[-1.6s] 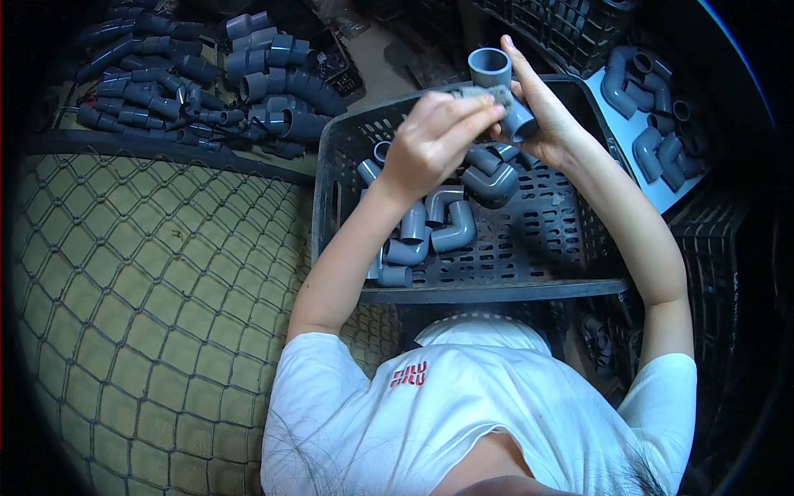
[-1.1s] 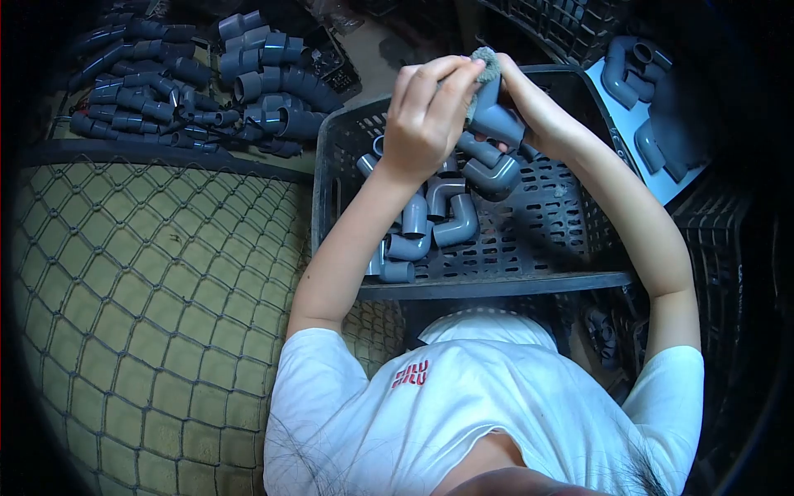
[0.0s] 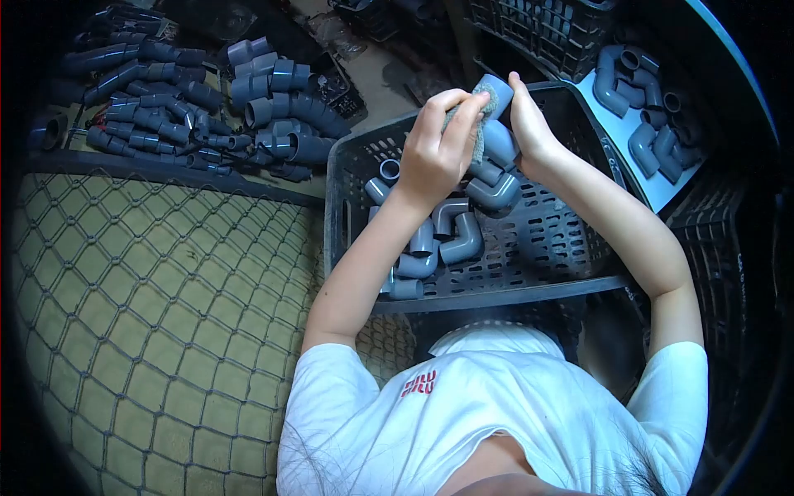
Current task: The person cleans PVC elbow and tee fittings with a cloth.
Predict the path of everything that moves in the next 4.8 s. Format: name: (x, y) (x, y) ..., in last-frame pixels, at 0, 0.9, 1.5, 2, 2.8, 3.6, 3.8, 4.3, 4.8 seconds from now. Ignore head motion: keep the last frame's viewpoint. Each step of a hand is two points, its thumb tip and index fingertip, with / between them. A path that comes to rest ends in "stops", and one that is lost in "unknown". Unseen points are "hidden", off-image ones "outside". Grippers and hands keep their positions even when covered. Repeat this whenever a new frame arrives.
grey-green cloth: (483, 112) (505, 131) (472, 122) (488, 135) (451, 100) (485, 134) (495, 140) (520, 139) (503, 117)
grey PVC elbow: (495, 122) (503, 92) (484, 117) (481, 109) (489, 106) (502, 111) (495, 107) (547, 50) (683, 100)
left hand: (473, 123)/(490, 100) (487, 151)/(515, 141) (469, 132)/(479, 109) (487, 153)/(497, 137) (452, 110)/(450, 91) (477, 129)/(485, 104) (503, 170)/(518, 152) (518, 165)/(536, 148) (495, 141)/(514, 118)
right hand: (518, 71)/(474, 99) (505, 76)/(474, 91) (484, 72)/(466, 121) (484, 71)/(487, 121) (496, 52)/(466, 96) (500, 63)/(456, 93) (509, 69)/(462, 100) (562, 12)/(528, 38) (688, 75)/(693, 85)

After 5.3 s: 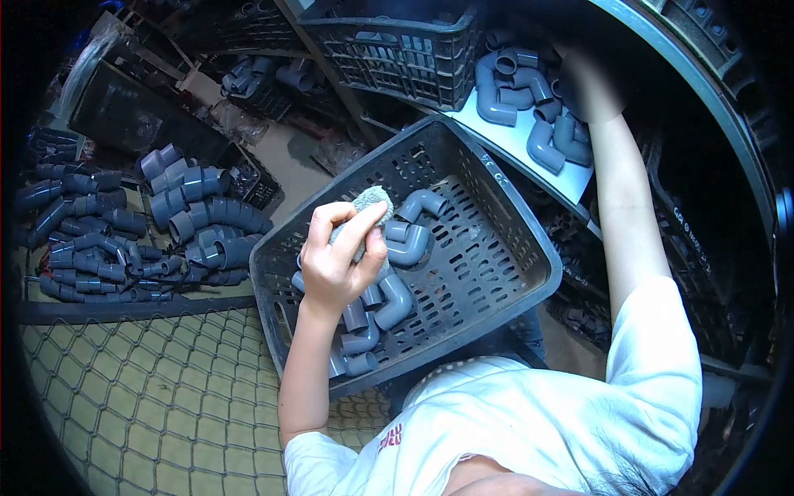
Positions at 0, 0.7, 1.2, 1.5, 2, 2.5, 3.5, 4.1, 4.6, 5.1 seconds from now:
grey-green cloth: (371, 206) (343, 198) (274, 195) (283, 204) (266, 211) (293, 213) (333, 187) (316, 183) (355, 196) (324, 204)
grey PVC elbow: (409, 249) (409, 249) (409, 249) (394, 253) (347, 259) (317, 206) (323, 183) (345, 195) (341, 171) (327, 173)
left hand: (371, 231)/(377, 207) (344, 217)/(344, 192) (255, 206)/(259, 194) (270, 206)/(263, 196) (253, 214)/(249, 206) (278, 203)/(267, 189) (350, 214)/(348, 194) (326, 202)/(327, 184) (378, 227)/(380, 212) (366, 221)/(370, 203)
right hand: (570, 46)/(578, 49) (549, 36)/(558, 41) (402, 254)/(396, 233) (419, 263)/(398, 241) (356, 267)/(360, 253) (329, 195)/(303, 193) (346, 153)/(324, 178) (341, 138)/(320, 169) (357, 119)/(327, 138) (353, 133)/(328, 156)

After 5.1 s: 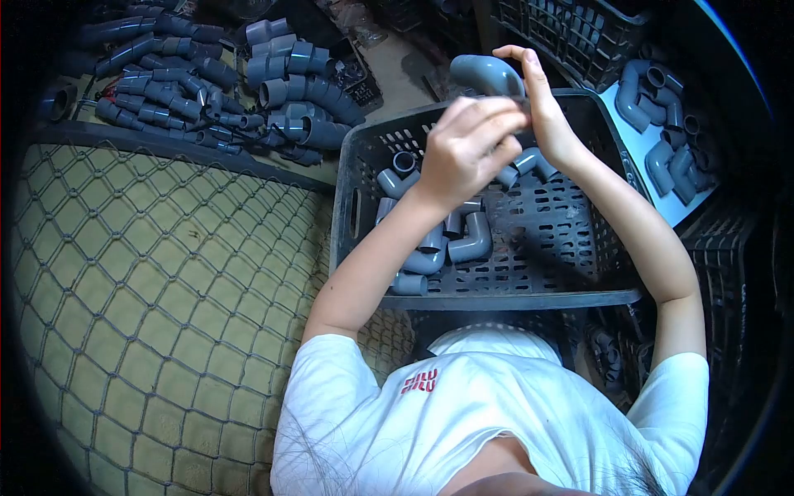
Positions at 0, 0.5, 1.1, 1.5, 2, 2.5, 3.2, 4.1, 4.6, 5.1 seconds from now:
grey-green cloth: (478, 102) (463, 135) (484, 101) (466, 94) (497, 94) (482, 98) (502, 96) (533, 146) hidden hidden
grey PVC elbow: (490, 76) (483, 96) (469, 84) (481, 93) (467, 69) (494, 54) (501, 88) (507, 97) (500, 99) (493, 107)
left hand: (511, 137)/(525, 122) (466, 121)/(480, 102) (489, 131)/(498, 115) (466, 111)/(477, 94) (499, 123)/(518, 100) (484, 106)/(483, 82) (500, 130)/(521, 114) (523, 146)/(543, 133) (514, 131)/(532, 111) (504, 137)/(520, 119)
right hand: (533, 53)/(491, 64) (491, 136)/(485, 60) (494, 114)/(473, 61) (499, 119)/(480, 79) (496, 95)/(483, 65) (499, 77)/(483, 61) (521, 56)/(487, 84) (530, 79)/(504, 95) (537, 61)/(486, 77) (532, 64)/(470, 91)

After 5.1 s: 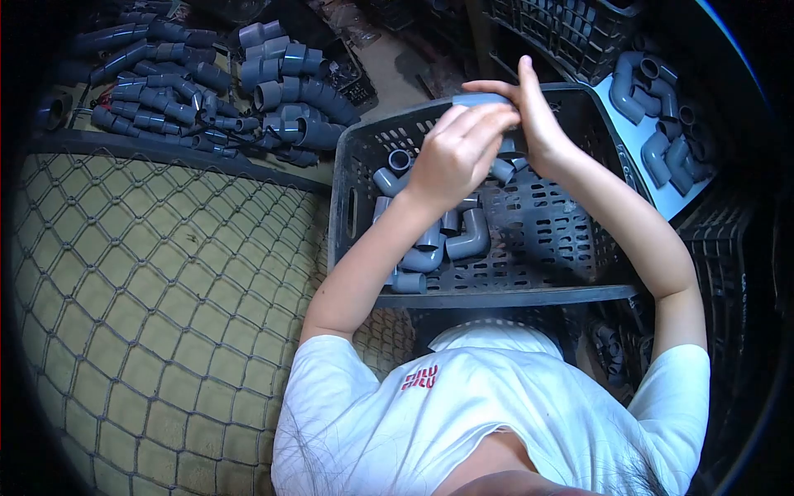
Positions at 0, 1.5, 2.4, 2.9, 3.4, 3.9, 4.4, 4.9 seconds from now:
grey-green cloth: hidden (507, 120) (497, 98) (483, 97) (489, 94) (499, 109) (491, 124) (455, 67)
grey PVC elbow: (485, 102) (490, 100) (506, 83) (508, 99) (510, 100) (507, 93) (499, 77) (473, 79)
left hand: (497, 132)/(512, 113) (496, 145)/(523, 131) (493, 135)/(519, 118) (476, 120)/(497, 103) (484, 129)/(507, 116) (497, 141)/(523, 128) (495, 124)/(515, 106) (453, 94)/(463, 66)
right hand: (523, 58)/(462, 87) (503, 79)/(470, 113) (499, 85)/(481, 94) (490, 76)/(470, 84) (497, 91)/(487, 108) (493, 85)/(477, 91) (491, 64)/(469, 78) (481, 63)/(468, 77)

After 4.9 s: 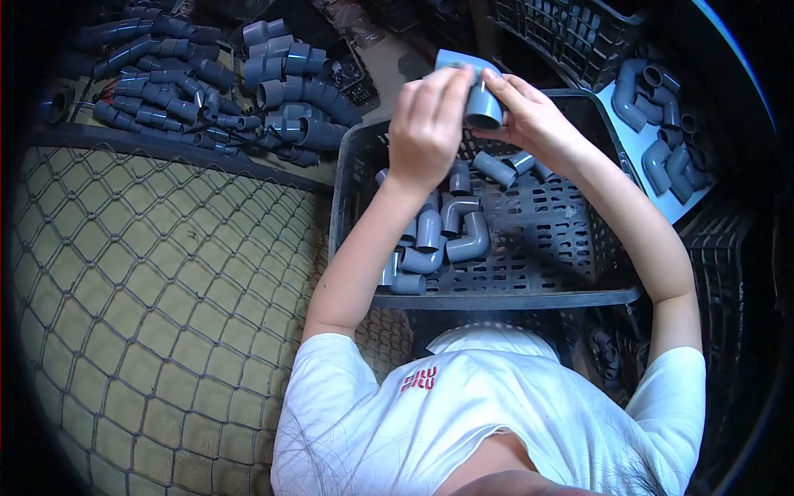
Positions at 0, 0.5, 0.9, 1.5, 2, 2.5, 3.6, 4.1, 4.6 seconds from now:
grey-green cloth: (460, 72) (430, 83) (429, 95) (360, 69) (432, 84) (454, 103) (462, 99) (487, 90) (502, 104)
grey PVC elbow: (478, 84) (463, 101) (461, 99) (606, 76) (643, 148) (643, 149) (659, 162) stops
left hand: (457, 98)/(468, 71) (438, 89)/(437, 65) (428, 87)/(428, 71) (352, 61)/(332, 44) (426, 84)/(419, 68) (444, 98)/(439, 80) (450, 88)/(440, 74) (476, 134)/(471, 123) (469, 197)/(454, 170)
right hand: (487, 69)/(472, 82) (464, 141)/(462, 77) (483, 134)/(456, 77) (611, 103)/(610, 61) (645, 178)/(654, 151) (645, 181)/(654, 153) (696, 81)/(713, 83) (480, 104)/(483, 104) (508, 119)/(509, 106)

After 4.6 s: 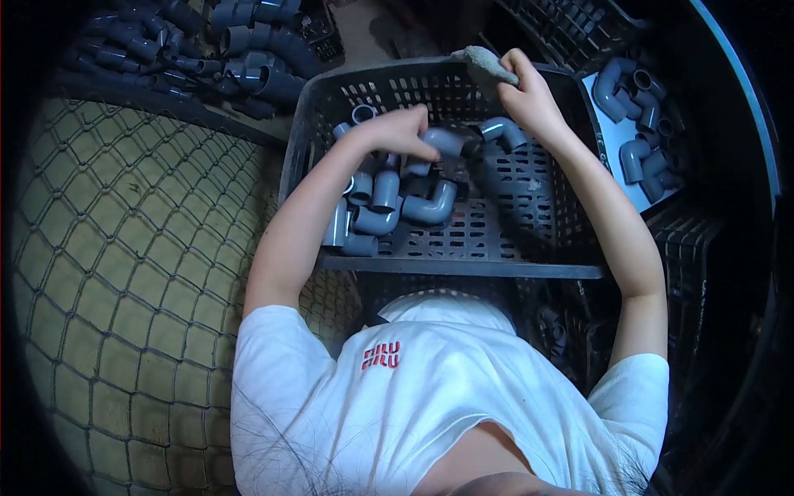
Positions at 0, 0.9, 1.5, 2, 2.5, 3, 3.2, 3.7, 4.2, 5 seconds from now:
grey-green cloth: (488, 68) (401, 35) (401, 40) (434, 20) (418, 40) (440, 34) (446, 32) (431, 28) (393, 65) (398, 63)
grey PVC elbow: (416, 162) (421, 16) (448, 17) (417, 31) (412, 23) (407, 16) (416, 17) (411, 57) (393, 21) (391, 18)
left hand: (435, 157)/(421, 130) (345, 7)/(394, 13) (372, 18)/(418, 20) (384, 8)/outside (384, 7)/(424, 13) (373, 4)/(419, 13) (376, 0)/(425, 17) (386, 7)/(430, 15) (353, 7)/(413, 23) (341, 12)/(408, 20)
right hand: (492, 83)/(494, 71) (442, 76)/(409, 29) (454, 62)/(420, 11) (468, 53)/outside (448, 58)/(418, 18) (475, 39)/(434, 10) (477, 47)/(441, 12) (466, 72)/(433, 10) (434, 86)/(392, 58) (427, 100)/(397, 57)

